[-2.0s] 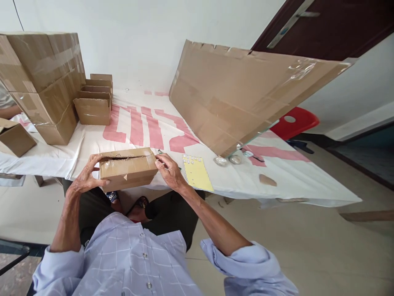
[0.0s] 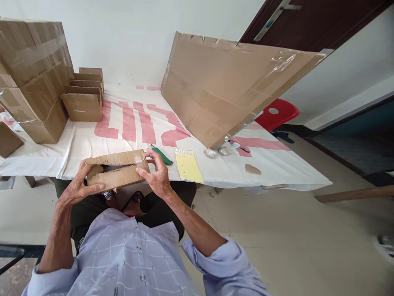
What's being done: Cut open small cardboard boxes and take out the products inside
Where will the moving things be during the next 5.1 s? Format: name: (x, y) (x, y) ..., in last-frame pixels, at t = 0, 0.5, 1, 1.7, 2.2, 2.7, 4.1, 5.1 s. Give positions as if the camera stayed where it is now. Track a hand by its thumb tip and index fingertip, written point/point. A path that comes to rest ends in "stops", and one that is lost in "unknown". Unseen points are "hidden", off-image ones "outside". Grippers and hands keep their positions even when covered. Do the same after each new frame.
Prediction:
small cardboard box: (117, 170) (117, 172) (114, 165) (113, 164) stops
green utility knife: (161, 155) (159, 153) (163, 150) (142, 145) (141, 143) (165, 131) hidden hidden
left hand: (105, 183)/(104, 168) (105, 187)/(103, 171) (102, 172)/(101, 157) (99, 165)/(97, 157) (100, 165)/(97, 160) (99, 165)/(97, 151) (83, 161)/(91, 147) (97, 177)/(88, 145)
right hand: (137, 168)/(143, 150) (150, 161)/(152, 157) (165, 152)/(163, 152) (138, 146)/(144, 148) (139, 144)/(145, 143) (163, 133)/(163, 135) (141, 160)/(142, 167) (121, 163)/(122, 163)

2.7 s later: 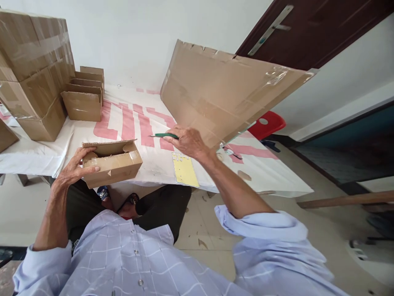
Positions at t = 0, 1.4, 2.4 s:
left hand: (99, 166)/(96, 151) (83, 161)/(90, 147) (97, 177)/(88, 144)
right hand: (163, 136)/(163, 138) (142, 162)/(142, 169) (121, 164)/(122, 164)

